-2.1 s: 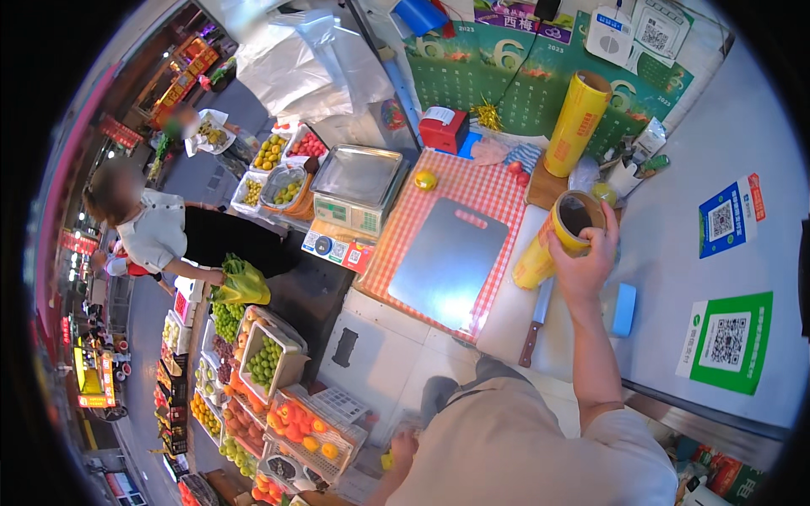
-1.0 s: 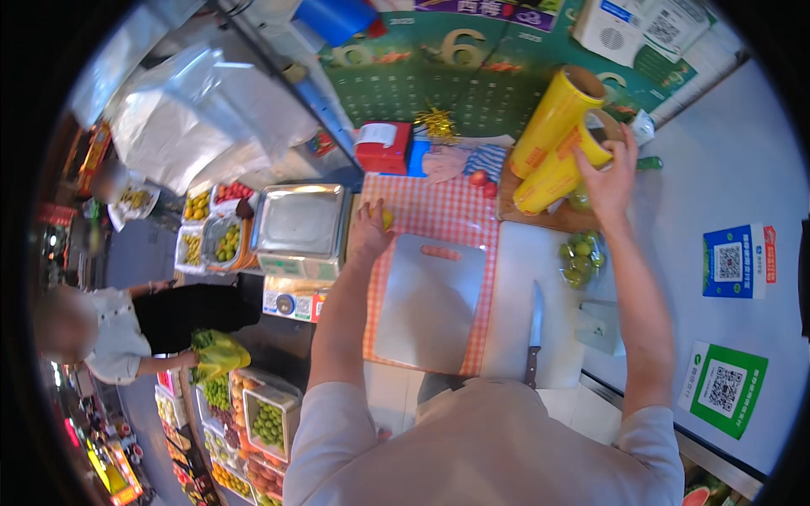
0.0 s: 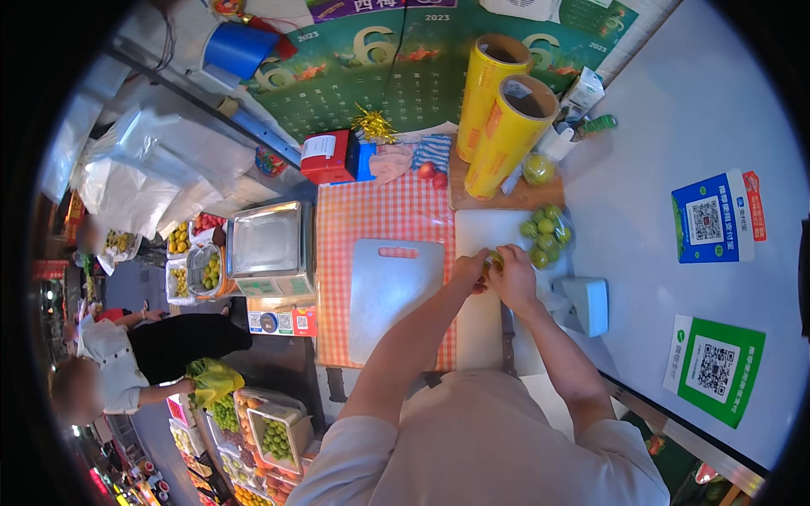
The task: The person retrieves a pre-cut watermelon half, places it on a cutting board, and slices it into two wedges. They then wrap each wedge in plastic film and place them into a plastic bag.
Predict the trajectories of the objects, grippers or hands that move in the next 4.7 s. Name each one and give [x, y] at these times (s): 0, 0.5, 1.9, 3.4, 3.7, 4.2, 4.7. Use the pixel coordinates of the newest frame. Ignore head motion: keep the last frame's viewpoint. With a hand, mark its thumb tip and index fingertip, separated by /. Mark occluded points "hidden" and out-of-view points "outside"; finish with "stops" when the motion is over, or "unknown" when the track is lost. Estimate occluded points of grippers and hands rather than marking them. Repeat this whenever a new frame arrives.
watermelon half: hidden hidden hidden [707, 469] [707, 469] [709, 470] [703, 495]
clear plastic film sheet: hidden hidden hidden [707, 470] [707, 470] [709, 473] [704, 496]
left hand: [487, 249]/[483, 269] [441, 282]/[438, 285] [423, 355]/[401, 343] [672, 435]/[667, 431] [710, 438]/[704, 437] unknown
right hand: [495, 267]/[500, 249] [491, 271]/[492, 251] [347, 335]/[327, 311] [650, 473]/[648, 468] [678, 484]/[676, 481] [692, 481]/[696, 474] [685, 502]/[680, 505]

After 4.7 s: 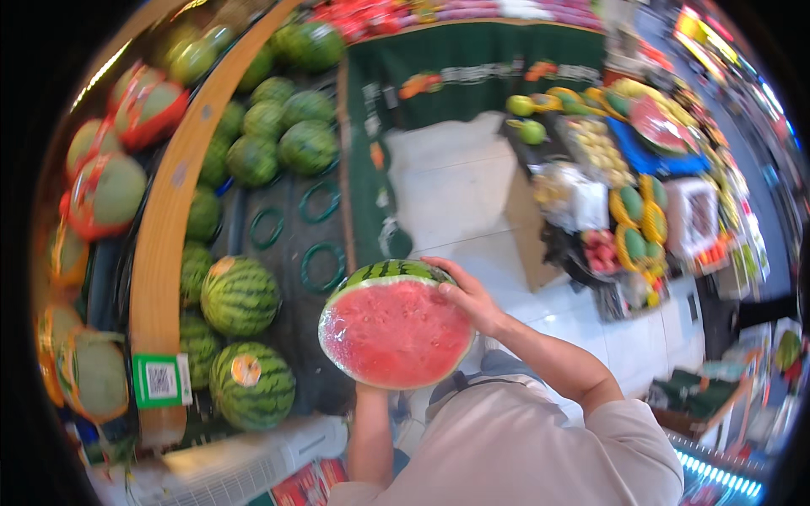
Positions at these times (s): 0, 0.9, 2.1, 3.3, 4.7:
watermelon half: [397, 326] [726, 351] [745, 413] [745, 408] [752, 399]
wooden-handled knife: hidden [719, 441] [719, 441] [709, 447] [749, 421]
clear plastic film sheet: [397, 330] [727, 351] [746, 413] [746, 408] [754, 398]
right hand: [440, 286]/[427, 262] [731, 357]/[725, 347] [737, 439]/[737, 430] [704, 430]/[696, 436] [743, 409]/[739, 420]

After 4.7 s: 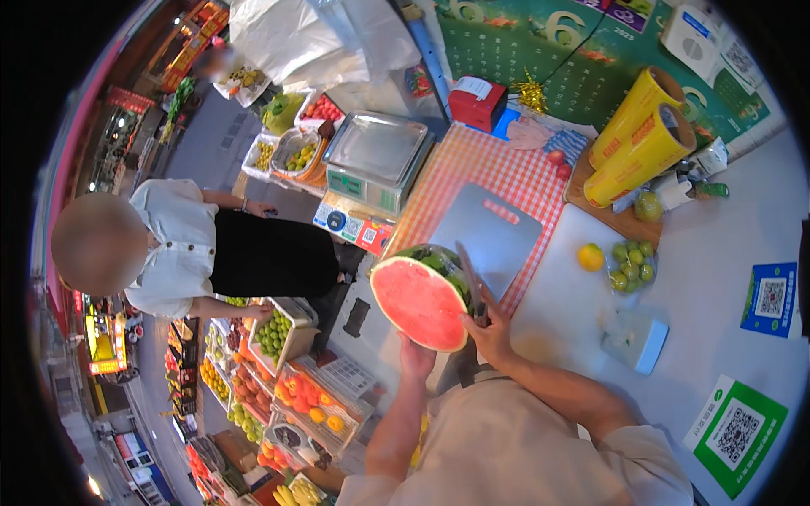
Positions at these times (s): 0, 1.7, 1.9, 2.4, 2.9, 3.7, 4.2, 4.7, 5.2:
watermelon half: [421, 300] [432, 273] [434, 271] [446, 264] [443, 267] [444, 265] [446, 262] [441, 261] [438, 268]
wooden-handled knife: [472, 283] [493, 262] [483, 284] [494, 297] [485, 300] stops
clear plastic film sheet: [419, 304] [435, 265] [420, 256] [426, 252] [424, 255] [424, 255] [426, 253] [421, 251] [419, 244]
left hand: [397, 329]/[417, 311] [402, 281]/[411, 282] [362, 262]/[374, 265] [364, 250]/[376, 248] [366, 253]/[378, 254] [368, 253]/[379, 255] [369, 254]/[380, 253] [371, 251]/[382, 251] [390, 260]/[417, 258]
right hand: [462, 315]/[476, 286] [488, 298]/[491, 294] [498, 310]/[502, 308] [513, 316]/[513, 327] [500, 312]/[504, 325] [495, 308]/[496, 323] [494, 306]/[491, 319] [493, 306]/[489, 318] [488, 309]/[484, 319]

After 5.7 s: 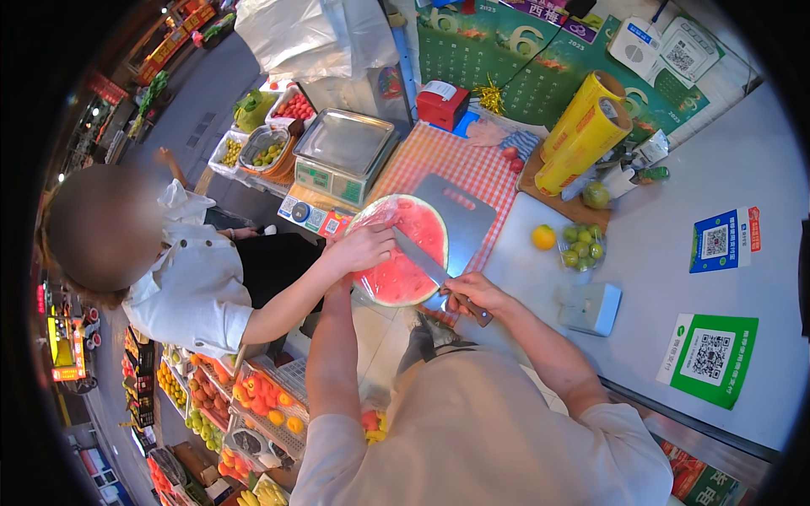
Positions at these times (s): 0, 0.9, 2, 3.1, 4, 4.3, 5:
wooden-handled knife: [437, 272] [483, 272] [488, 282] stops
clear plastic film sheet: [378, 237] [373, 251] [410, 237] [397, 251] stops
left hand: [351, 226]/[368, 228] [319, 237]/[332, 242] [411, 276]/[412, 274] [417, 325]/[418, 319] [373, 400]/[376, 389] [374, 426]/[378, 418] [393, 450]/[397, 443]
right hand: [449, 281]/[446, 294] [500, 297]/[506, 287] [456, 200]/[457, 198] [437, 111]/[439, 95] [429, 213]/[420, 192] [531, 141]/[528, 140] [404, 394]/[389, 383]

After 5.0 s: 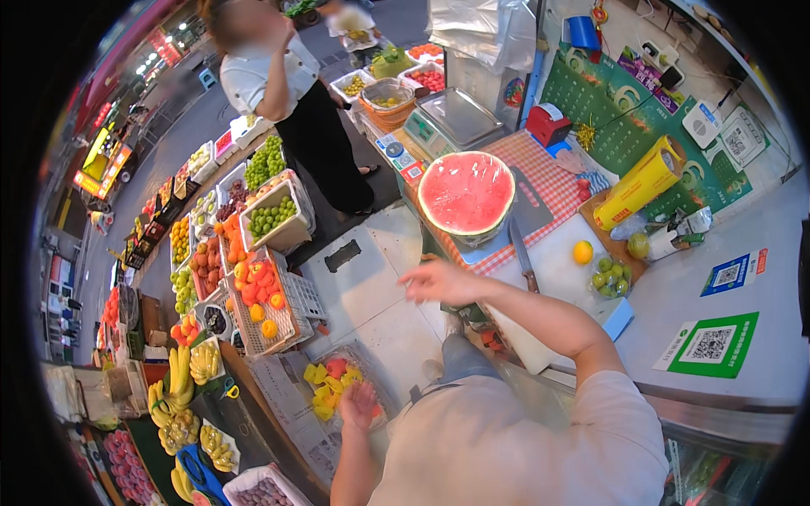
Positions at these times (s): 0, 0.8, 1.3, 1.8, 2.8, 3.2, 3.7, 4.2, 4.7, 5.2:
watermelon half: [466, 195] [466, 195] [467, 200] [497, 190] stops
wooden-handled knife: [521, 253] [521, 251] [545, 241] [536, 213] [568, 192] [571, 190] [551, 193] [499, 160] [487, 154] [495, 185]
clear plastic film sheet: [466, 191] [466, 191] [470, 192] [498, 181] [494, 168] [499, 174] [510, 170] stops
left hand: [351, 385]/[358, 381] [396, 229]/[408, 235] [414, 201]/[433, 207] [445, 191]/[462, 198] [425, 174]/[430, 180] [424, 193]/[439, 202] [435, 193]/[457, 193] [443, 201]/[461, 198] [446, 209]/[464, 207] [447, 207]/[465, 201]
right hand: [413, 291]/[403, 281] [523, 264]/[536, 258] [530, 262]/[538, 263] [527, 221]/[524, 226] [548, 207]/[550, 211] [565, 186]/[560, 197] [536, 210]/[536, 216] [499, 181]/[508, 186] [492, 179]/[499, 180] [503, 228]/[510, 226]

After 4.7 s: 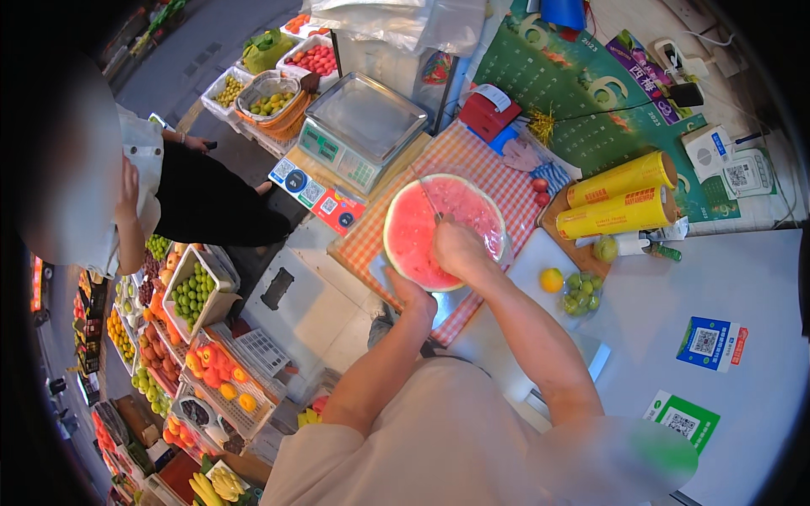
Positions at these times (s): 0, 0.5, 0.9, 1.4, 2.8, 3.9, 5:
wooden-handled knife: [434, 209] [453, 255] [455, 271] [444, 261] [465, 260] [459, 276] [459, 276]
left hand: [388, 266]/[407, 251] [390, 266]/[408, 246] [392, 265]/[406, 246] [379, 258]/[405, 243] [360, 255]/[378, 251] [320, 211]/[333, 219] [318, 210]/[336, 221]
right hand: [444, 237]/[451, 230] [471, 305]/[478, 295] [463, 312]/[472, 307] [444, 288]/[455, 284] [471, 271]/[478, 269] [490, 268]/[490, 273] [544, 223]/[527, 224]

